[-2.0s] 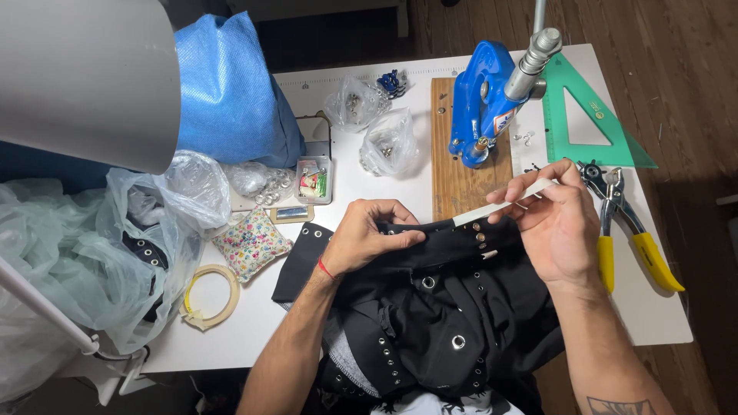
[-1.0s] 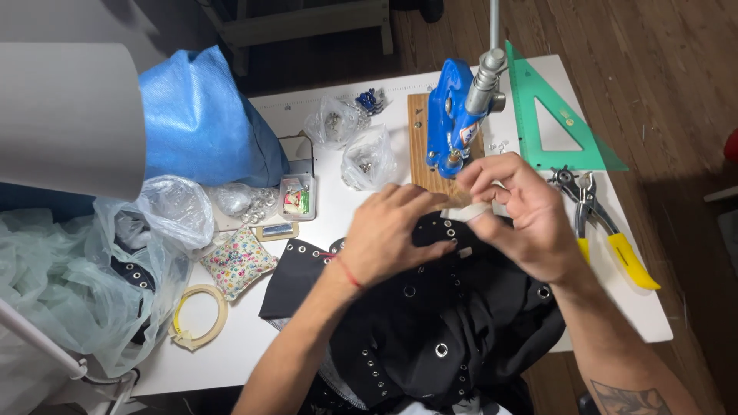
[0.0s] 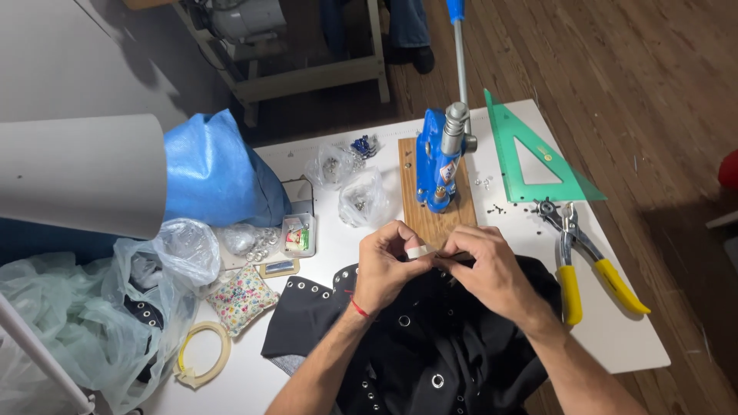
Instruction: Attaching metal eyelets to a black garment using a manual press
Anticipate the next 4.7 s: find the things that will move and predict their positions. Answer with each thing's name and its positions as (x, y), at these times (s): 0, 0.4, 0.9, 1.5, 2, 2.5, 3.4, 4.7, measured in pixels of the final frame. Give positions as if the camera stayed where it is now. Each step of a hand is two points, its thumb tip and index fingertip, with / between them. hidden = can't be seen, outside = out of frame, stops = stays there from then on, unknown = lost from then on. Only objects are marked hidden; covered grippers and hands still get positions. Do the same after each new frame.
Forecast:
black garment with eyelets: (427, 340) (419, 345) (427, 350) (401, 324) stops
strip of masking tape: (421, 250) (420, 249) (411, 301) (367, 292) (374, 306) (398, 311) (387, 373) hidden
left hand: (436, 256)/(414, 253) (430, 252)/(414, 240) (418, 321)/(402, 309) (365, 321)/(369, 307) (353, 338)/(362, 334) (371, 361)/(380, 323) (386, 382)/(385, 378) (336, 298)/(332, 307)
right hand: (433, 261)/(447, 263) (443, 247)/(441, 259) (433, 244)/(425, 236) (395, 292)/(375, 277) (397, 322)/(411, 318) (407, 315)/(414, 309) (385, 381)/(380, 361) (420, 401)/(424, 366)

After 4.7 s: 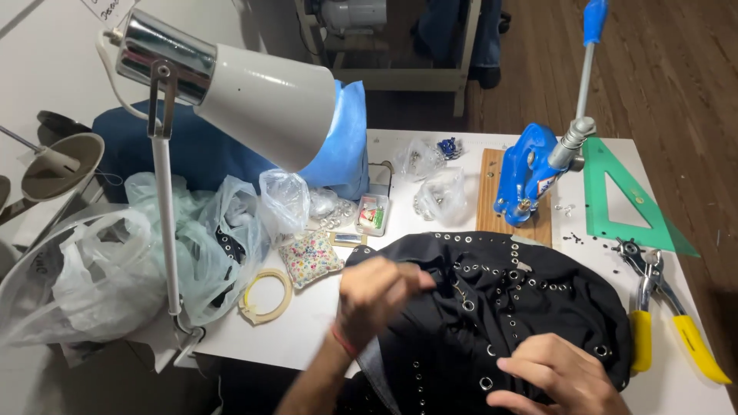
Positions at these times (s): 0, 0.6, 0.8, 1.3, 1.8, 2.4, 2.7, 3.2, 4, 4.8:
black garment with eyelets: (484, 317) (484, 317) (484, 317) (478, 319) (478, 316) (479, 335) (467, 320) (467, 325) (478, 341) outside
left hand: (425, 277)/(419, 285) (408, 223)/(393, 212) (397, 205)/(396, 207) (443, 244)/(406, 244) (419, 270)/(436, 250) (446, 299)/(432, 285) (444, 307)/(434, 318) (426, 366)/(434, 367) outside (615, 394)/(644, 400)
right hand: (484, 395)/(501, 361) (534, 367)/(549, 353) (543, 361)/(555, 347) (502, 338)/(512, 319) (481, 323)/(487, 310) (477, 278)/(487, 275) (495, 330)/(498, 328) (490, 359)/(496, 357) (498, 404)/(488, 366) outside

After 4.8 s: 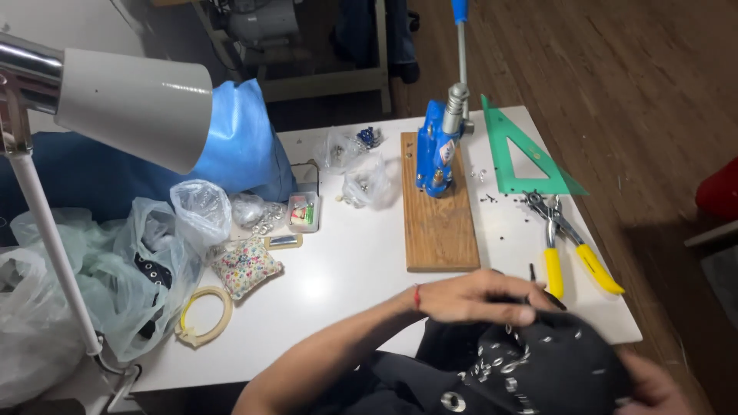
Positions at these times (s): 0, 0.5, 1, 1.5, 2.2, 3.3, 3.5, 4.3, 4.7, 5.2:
black garment with eyelets: (507, 367) (618, 344) (515, 251) (418, 279) (420, 254) (422, 251) (422, 248) (417, 254) (413, 260) (414, 260)
left hand: (526, 318)/(551, 318) (542, 171)/(524, 188) (397, 99)/(376, 141) (360, 200)/(352, 201) (434, 163)/(432, 169) (442, 174)/(435, 175) (442, 172)/(436, 171) (440, 179)/(437, 169) (439, 177)/(438, 167) (438, 173)/(439, 170)

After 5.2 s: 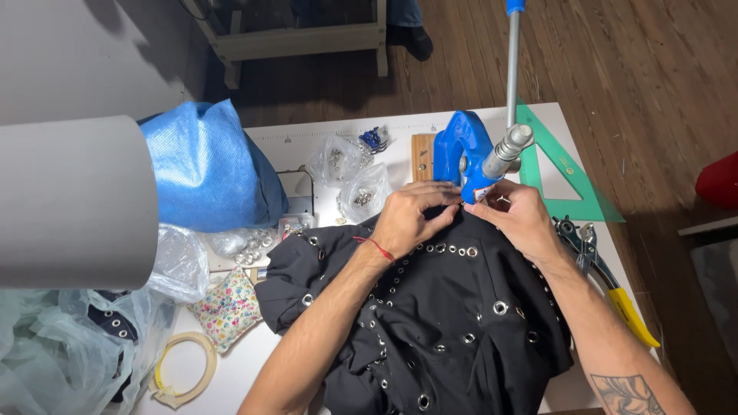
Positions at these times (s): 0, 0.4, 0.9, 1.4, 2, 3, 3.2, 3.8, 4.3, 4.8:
black garment with eyelets: (427, 309) (426, 306) (431, 305) (427, 294) (429, 252) (428, 307) (425, 307) (429, 309) stops
press lever with blue grip: (513, 55) (513, 55) (513, 55) (513, 55) (513, 55) (623, 127) (620, 156) (592, 184) (581, 207) (518, 33)
right hand: (468, 207)/(478, 203) (473, 212)/(477, 207) (475, 211)/(475, 207) (477, 212)/(474, 212) (566, 0)/outside outside/(667, 13) outside/(673, 69) (736, 176)/(684, 214) (720, 289)/(655, 258) (537, 10)/(524, 13)

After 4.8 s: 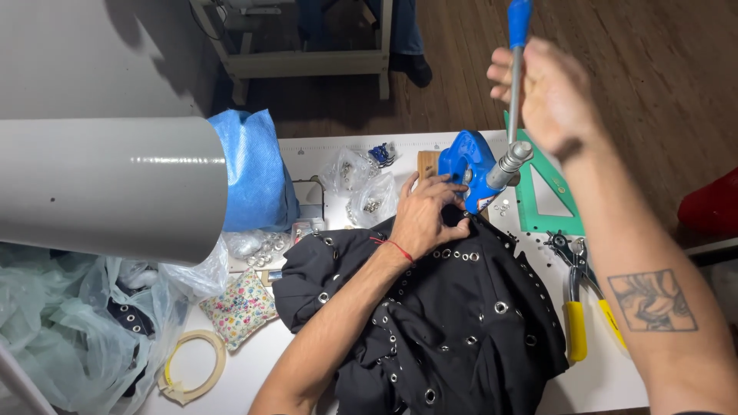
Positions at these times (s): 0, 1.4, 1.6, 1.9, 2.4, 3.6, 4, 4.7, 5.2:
black garment with eyelets: (432, 311) (426, 351) (427, 357) (419, 361) (421, 347) (423, 348) (429, 354) stops
press lever with blue grip: (517, 67) (517, 103) stops
left hand: (467, 226)/(461, 215) (455, 307)/(449, 299) (457, 317)/(452, 308) (449, 316)/(445, 309) (431, 291)/(431, 276) (439, 299)/(436, 284) (443, 296)/(438, 288) (441, 291)/(436, 286) (440, 283)/(436, 276)
right hand: (531, 49)/(520, 50) (459, 265)/(442, 253) (402, 214)/(384, 212) (379, 208)/(383, 207) (380, 214)/(379, 213) (416, 245)/(411, 245) (438, 280)/(438, 277) (448, 284)/(443, 287) (448, 285)/(442, 283)

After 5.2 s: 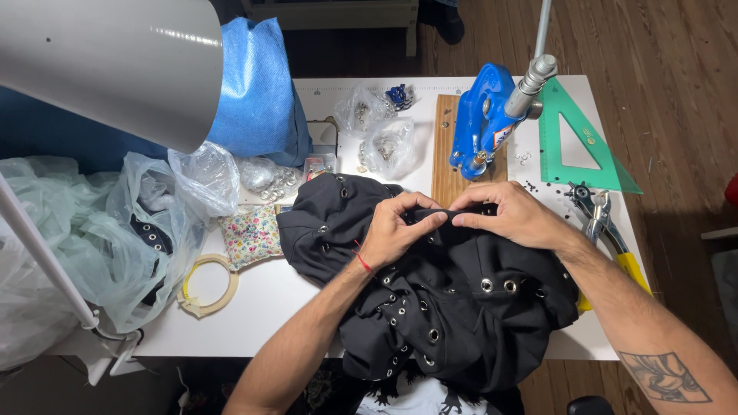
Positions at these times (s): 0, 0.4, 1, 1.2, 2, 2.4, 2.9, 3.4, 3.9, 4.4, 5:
black garment with eyelets: (429, 282) (431, 281) (433, 280) (431, 280) (432, 278) (440, 270) (437, 264) (445, 257) (442, 251) stops
left hand: (445, 217)/(442, 212) (447, 215)/(442, 213) (447, 213)/(444, 213) (447, 213)/(444, 212) (460, 217)/(452, 213) (483, 166)/(478, 168) (474, 161)/(470, 150) (471, 147)/(472, 140) (484, 155)/(477, 151) (484, 160)/(481, 147) (479, 151)/(478, 148)
right hand: (453, 220)/(447, 219) (455, 215)/(448, 210) (459, 210)/(455, 211) (458, 205)/(455, 208) (467, 212)/(464, 215) (490, 161)/(489, 168) (487, 156)/(496, 161) (507, 161)/(505, 152) (526, 158)/(528, 154) (524, 151)/(525, 152) (488, 152)/(494, 152)

